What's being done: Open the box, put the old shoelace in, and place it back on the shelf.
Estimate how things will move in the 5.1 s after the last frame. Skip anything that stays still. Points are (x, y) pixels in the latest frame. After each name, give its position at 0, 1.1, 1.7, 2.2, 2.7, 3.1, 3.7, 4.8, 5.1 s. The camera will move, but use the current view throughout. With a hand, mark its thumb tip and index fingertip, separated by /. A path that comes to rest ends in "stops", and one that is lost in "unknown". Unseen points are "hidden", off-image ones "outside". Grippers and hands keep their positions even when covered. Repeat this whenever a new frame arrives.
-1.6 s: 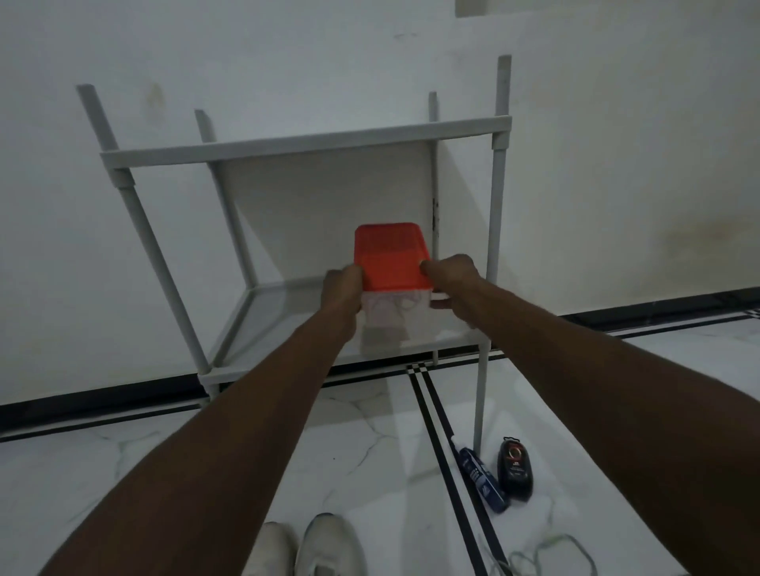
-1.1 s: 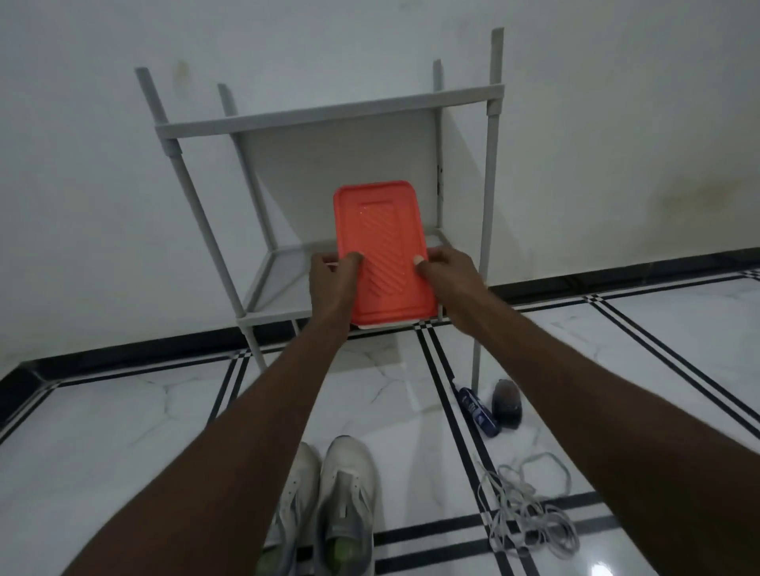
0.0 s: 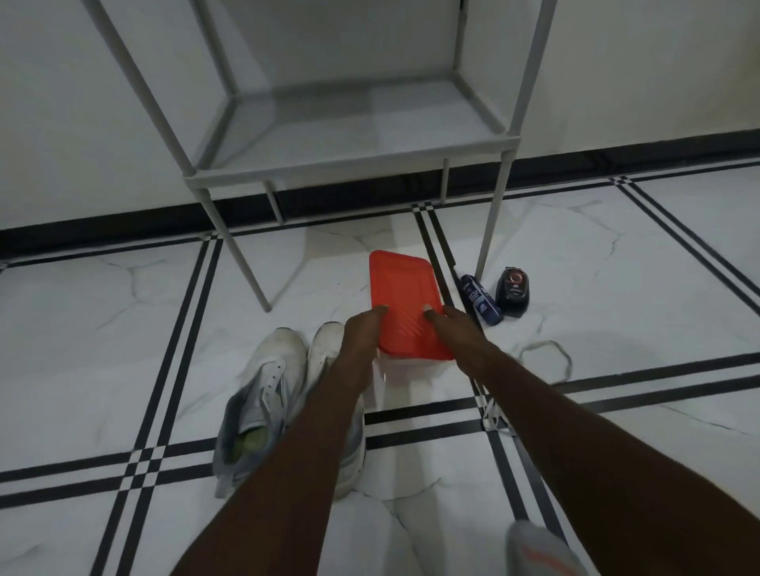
red plastic lid: (407, 304) (327, 291) (329, 302) (316, 297) (318, 304) (320, 303) (320, 306) (313, 302) (342, 299)
clear plastic box: (410, 350) (401, 318) stops
worn off-white shoelace: (528, 378) (528, 378) (528, 378) (528, 378) (528, 378) (528, 378) (500, 392) (395, 324) (393, 343)
white shoelace: hidden (386, 346) (389, 345) (402, 369) (410, 423) stops
left hand: (384, 307)/(388, 315) (312, 315)/(316, 313) (316, 321)/(319, 320) (299, 316)/(307, 317) (301, 322)/(305, 323) (303, 321)/(308, 322) (301, 321)/(306, 324) (291, 320)/(299, 320) (319, 314)/(311, 310)
right hand: (426, 303)/(429, 311) (399, 349)/(384, 318) (399, 333)/(402, 334) (393, 354)/(391, 352) (417, 424)/(403, 404) (486, 406)/(510, 341) (500, 391)/(503, 403) (392, 319)/(400, 318) (397, 301)/(393, 312)

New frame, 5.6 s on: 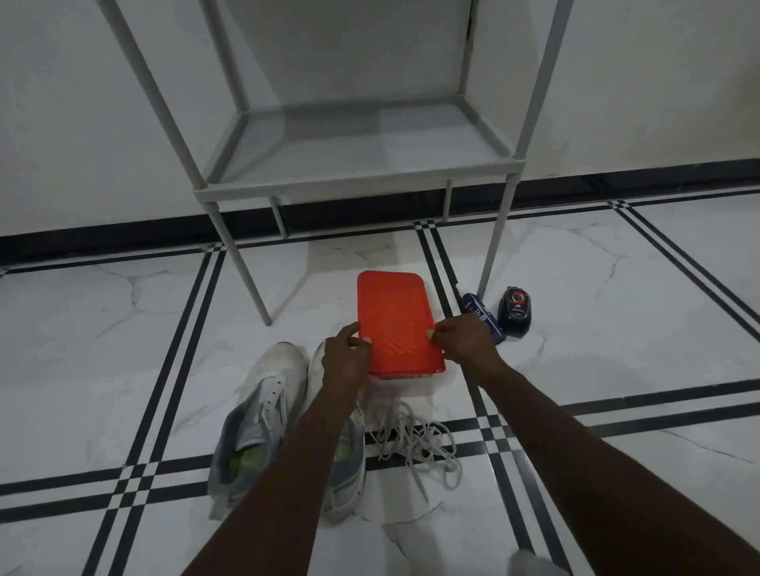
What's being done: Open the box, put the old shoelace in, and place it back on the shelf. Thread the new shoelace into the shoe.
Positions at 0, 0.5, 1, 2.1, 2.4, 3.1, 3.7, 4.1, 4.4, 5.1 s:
red plastic lid: (398, 322) (402, 332) (409, 324) (412, 276) (428, 174) (409, 81) (414, 85) stops
clear plastic box: (404, 366) (405, 373) (410, 367) (410, 324) (423, 229) (413, 134) (417, 128) stops
white shoelace: (416, 441) (416, 441) (416, 441) (416, 441) (416, 441) (416, 441) (416, 441) (416, 441) (416, 441) (418, 411)
left hand: (371, 330)/(363, 321) (368, 351)/(365, 334) (373, 342)/(370, 327) (364, 294)/(367, 282) (373, 195)/(376, 166) (380, 94)/(387, 94) (387, 162)/(385, 155) (415, 348)/(410, 347) (412, 420)/(405, 398) (401, 341)/(400, 344)
right hand: (430, 332)/(435, 349) (431, 339)/(435, 339) (439, 335)/(440, 333) (464, 289)/(458, 290) (490, 197)/(482, 197) (451, 91)/(439, 104) (462, 149)/(467, 128) (421, 319)/(424, 315) (422, 429)/(423, 404) (436, 370)/(434, 357)

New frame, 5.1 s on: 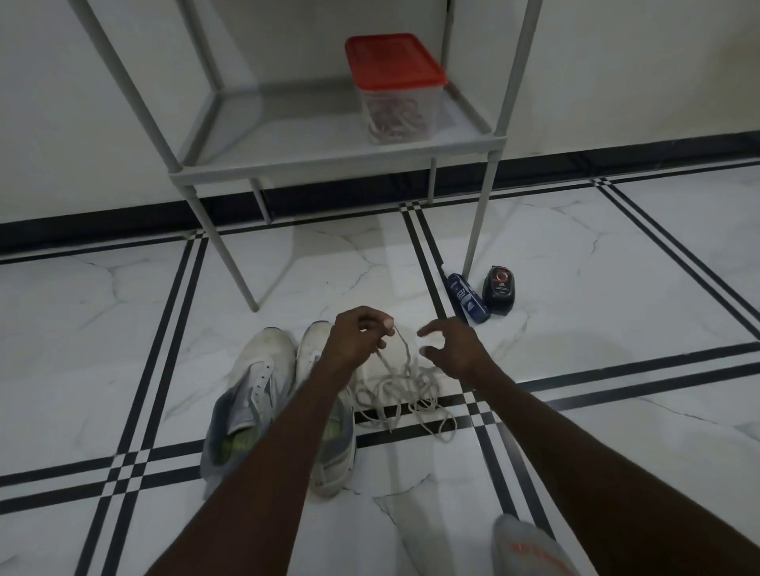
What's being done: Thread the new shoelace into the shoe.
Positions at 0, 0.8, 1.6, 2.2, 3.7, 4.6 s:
white shoelace: (404, 387) (391, 373) (379, 385) (373, 392) (375, 394) (383, 395)
left hand: (387, 321)/(387, 325) (370, 314)/(374, 320) (352, 308)/(354, 334) (334, 309)/(337, 337) (342, 316)/(343, 338) (323, 339)/(315, 356)
right hand: (423, 348)/(420, 336) (393, 324)/(395, 305) (361, 330)/(357, 338) (344, 329)/(346, 336) (354, 343)/(350, 351) (356, 343)/(349, 340)

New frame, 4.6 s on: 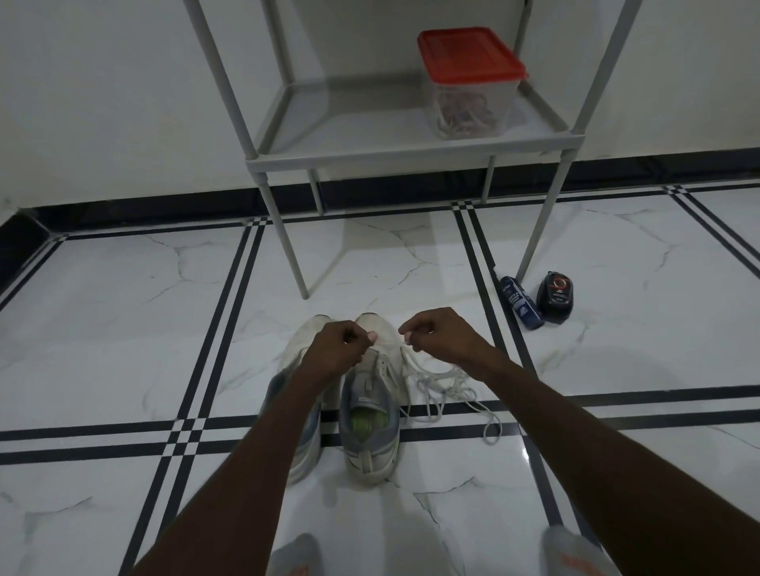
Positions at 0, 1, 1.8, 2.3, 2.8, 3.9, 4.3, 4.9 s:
white shoelace: (446, 390) (465, 391) (480, 388) (484, 390) (486, 391) (480, 387) stops
white and grey sneaker: (370, 401) (396, 421) (404, 426) stops
left hand: (375, 330)/(365, 346) (377, 370)/(380, 380) (389, 369)/(394, 377) (389, 369)/(395, 374) (397, 372)/(394, 378) (300, 338)/(304, 346) (386, 371)/(381, 368) (368, 362)/(366, 349)
right hand: (408, 337)/(401, 334) (406, 369)/(403, 369) (407, 373)/(405, 378) (396, 381)/(391, 383) (409, 378)/(412, 373) (409, 380)/(404, 381) (405, 382)/(402, 380) (403, 386)/(402, 379)

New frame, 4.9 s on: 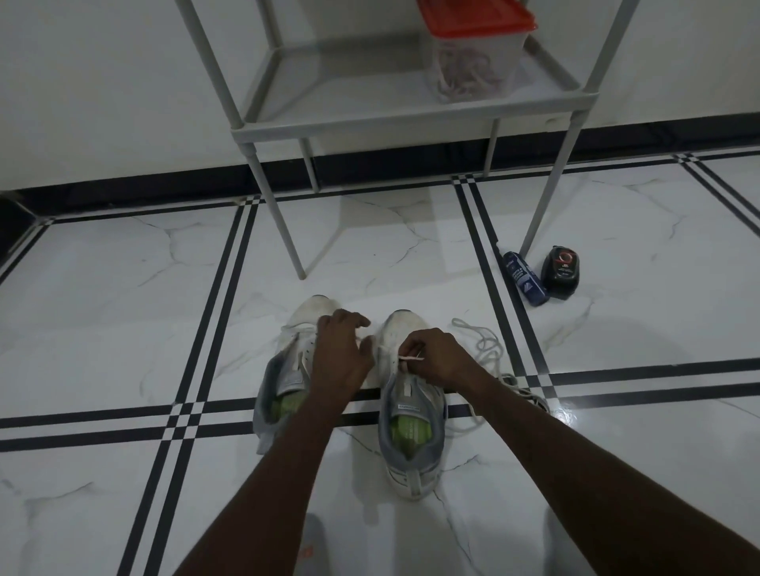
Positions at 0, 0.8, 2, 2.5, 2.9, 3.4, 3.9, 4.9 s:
white shoelace: (484, 359) (486, 359) (484, 380) (484, 378) (485, 381) (483, 385) (479, 383) (465, 391)
left hand: (368, 342)/(366, 329) (390, 350)/(384, 352) (381, 312)/(386, 307) (332, 311)/(329, 304) (358, 304)/(364, 307) (407, 320)/(409, 327) (416, 334)/(421, 330) (409, 351)/(406, 353)
right hand: (405, 365)/(403, 358) (405, 367)/(404, 358) (437, 304)/(445, 313) (438, 305)/(447, 313) (433, 309)/(440, 316) (433, 313)/(437, 319) (423, 324)/(430, 325) (432, 363)/(425, 363)

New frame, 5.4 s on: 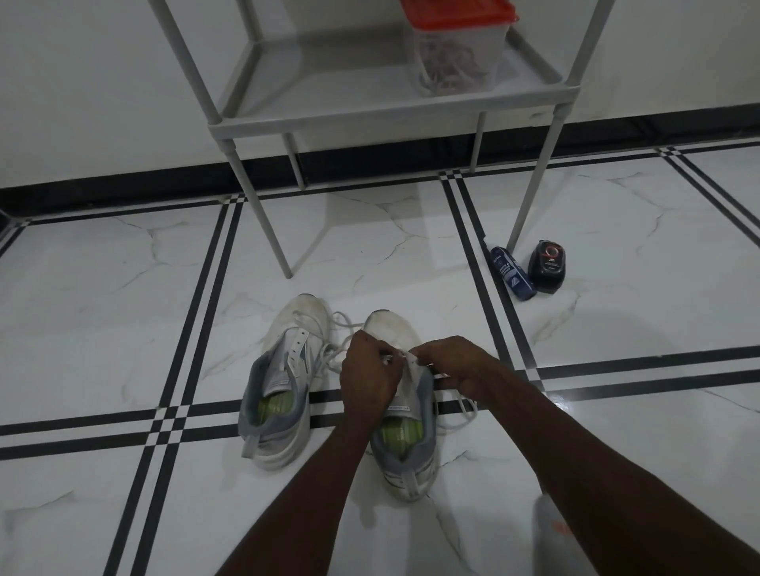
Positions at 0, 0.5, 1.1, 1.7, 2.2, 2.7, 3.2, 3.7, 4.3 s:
white shoelace: (454, 394) (449, 390) (453, 378) (444, 381) (456, 375) (458, 370) (482, 361) (465, 377) (488, 372)
left hand: (399, 352)/(391, 353) (400, 351)/(396, 353) (400, 365)/(393, 364) (403, 365)/(399, 363) (401, 365)/(397, 363) (396, 368)/(394, 363) (364, 344)/(366, 365) (373, 350)/(368, 355) (373, 348)/(367, 359)
right hand: (417, 363)/(412, 363) (412, 365)/(411, 361) (448, 334)/(443, 336) (429, 347)/(428, 347) (414, 357)/(414, 342) (492, 331)/(500, 321) (414, 354)/(413, 354) (434, 354)/(441, 354) (412, 341)/(418, 351)

